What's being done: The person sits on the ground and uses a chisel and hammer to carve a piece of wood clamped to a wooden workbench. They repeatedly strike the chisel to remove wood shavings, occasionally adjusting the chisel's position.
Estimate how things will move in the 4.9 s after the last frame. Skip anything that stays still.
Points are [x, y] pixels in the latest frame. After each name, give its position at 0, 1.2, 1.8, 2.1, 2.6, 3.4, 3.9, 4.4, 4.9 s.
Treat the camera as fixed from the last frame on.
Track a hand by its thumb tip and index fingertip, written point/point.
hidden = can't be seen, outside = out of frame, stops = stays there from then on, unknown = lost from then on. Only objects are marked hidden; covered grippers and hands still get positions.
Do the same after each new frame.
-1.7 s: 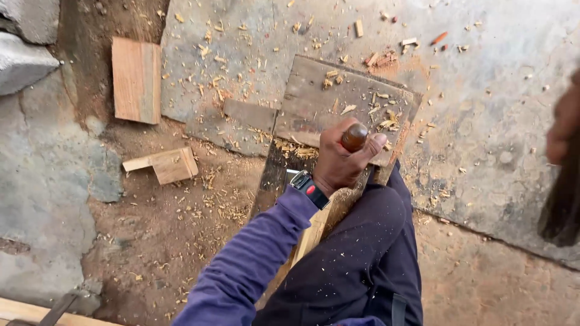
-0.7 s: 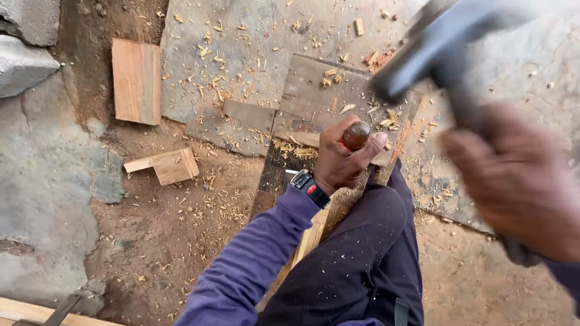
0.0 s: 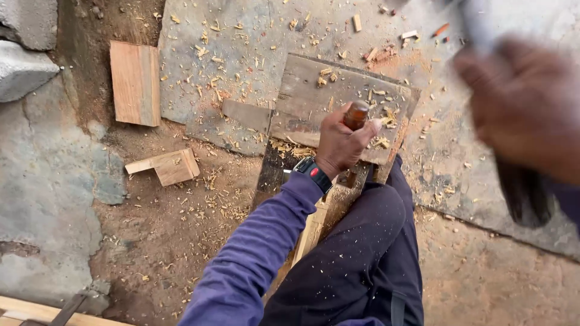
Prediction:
wooden-handled chisel: [354, 120] [343, 150] [356, 139] [354, 130] [379, 186] [356, 148] [357, 128] [349, 130] [359, 146]
claw hammer: [494, 81] [417, 192] [418, 273] [418, 260] [510, 247] [412, 156] [464, 101] [485, 105] [453, 214]
left hand: [376, 123]/[366, 125] [362, 154]/[353, 155] [399, 148]/[379, 155] [389, 137]/[367, 142] [406, 192]/[390, 182] [376, 151]/[366, 147] [373, 140]/[368, 122] [365, 137]/[353, 136] [389, 163]/[369, 167]
right hand: [441, 84]/[452, 106] [406, 194]/[410, 219] [413, 270]/[400, 286] [413, 277]/[399, 284] [490, 268]/[471, 251] [413, 161]/[425, 176] [446, 130]/[455, 149] [459, 99]/[458, 113] [446, 222]/[436, 239]

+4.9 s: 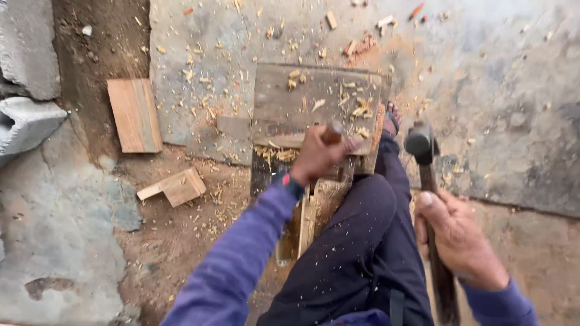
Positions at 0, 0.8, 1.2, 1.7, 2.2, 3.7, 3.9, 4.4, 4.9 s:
wooden-handled chisel: [331, 137] [329, 127] [327, 152] [330, 135] [329, 122] [311, 139] [303, 181] [299, 155] [297, 150]
claw hammer: [430, 190] [435, 215] [458, 171] [477, 63] [417, 72] [377, 163] [400, 210] [394, 220] [385, 225]
left hand: [361, 149]/[345, 156] [359, 133]/[343, 140] [355, 156]/[337, 155] [355, 140]/[341, 139] [350, 130]/[341, 127] [335, 149]/[325, 153] [329, 174]/[316, 179] [326, 153]/[312, 161] [324, 143]/[310, 150]
right hand: [422, 199]/[417, 217] [431, 229]/[421, 241] [420, 201]/[424, 200] [419, 103]/[426, 114] [382, 103]/[404, 119] [367, 165]/[377, 185] [392, 217]/[394, 237] [387, 234]/[385, 246] [377, 239]/[382, 254]

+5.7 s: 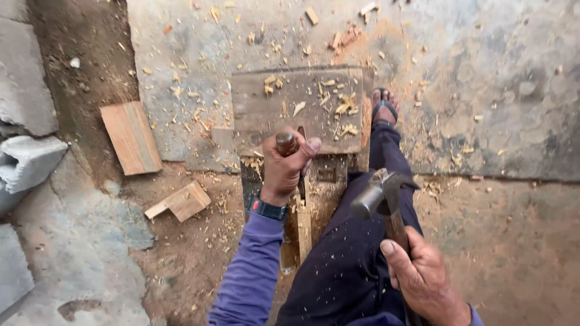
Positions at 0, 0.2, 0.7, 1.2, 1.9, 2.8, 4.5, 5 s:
wooden-handled chisel: [288, 148] [291, 148] [284, 136] [329, 169] [322, 143] [316, 136] hidden hidden
claw hammer: [394, 225] [392, 223] [392, 233] [403, 224] [506, 99] [438, 76] hidden hidden
left hand: [315, 147]/[303, 155] [313, 155]/[301, 157] [319, 135]/[303, 141] [358, 166]/[337, 170] [348, 144]/[334, 144] [335, 142]/[327, 138] unknown
right hand: [386, 247]/[389, 259] [385, 245]/[391, 259] [387, 248]/[390, 260] [394, 245]/[396, 254] [467, 136]/[453, 138] [428, 95]/[424, 105] unknown

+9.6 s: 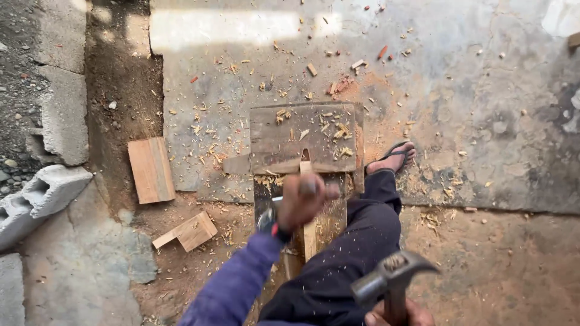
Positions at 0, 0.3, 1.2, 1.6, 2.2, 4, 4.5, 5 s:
wooden-handled chisel: [308, 188] [287, 205] [306, 218] [307, 212] [294, 208] [355, 240] [328, 228] [320, 197]
claw hammer: [395, 294] [407, 284] [392, 252] [354, 253] [406, 269] [430, 276] [371, 259] [427, 278]
left hand: [330, 183]/[319, 191] [317, 201]/[308, 203] [335, 216]/[322, 217] [325, 212]/[320, 210] [320, 189]/[310, 193] [362, 235]/[351, 230] [339, 232]/[335, 225] [339, 194]/[331, 199]
right hand: [370, 312]/[383, 315] [385, 309]/[394, 309] [394, 282]/[385, 272] [351, 278]/[372, 275] [409, 292]/[398, 292] [393, 277]/[397, 270] [368, 283]/[368, 277] [423, 299]/[408, 291]

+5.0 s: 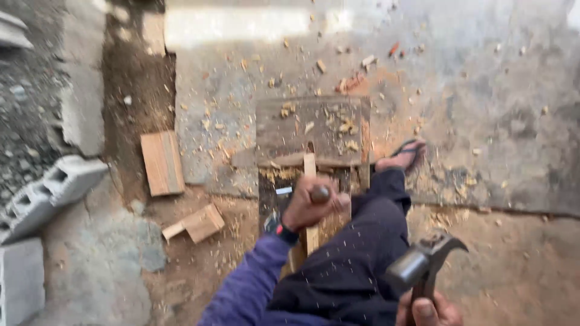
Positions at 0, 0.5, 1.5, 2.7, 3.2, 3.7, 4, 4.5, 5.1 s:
wooden-handled chisel: [319, 195] [321, 161] [320, 137] [313, 129] [308, 151] [308, 142] [307, 141] [307, 137] [307, 146]
claw hammer: [424, 281] [417, 281] [359, 111] [429, 265] [411, 263] [376, 236] [378, 193] [316, 128] [325, 142]
left hand: [338, 193]/[331, 197] [350, 170]/[333, 173] [338, 144]/[330, 149] [343, 139]/[325, 145] [336, 149]/[323, 159] [330, 136]/[319, 145] [328, 134]/[317, 142] [327, 137]/[322, 144] [324, 144]/[326, 147]
right hand: [418, 301]/[404, 293] [411, 307]/[400, 304] [351, 144]/[363, 146] [413, 282]/[415, 285] [392, 286]/[395, 287] [369, 252]/[367, 258] [371, 216]/[364, 217] [319, 136]/[336, 145] [333, 159]/[352, 162]

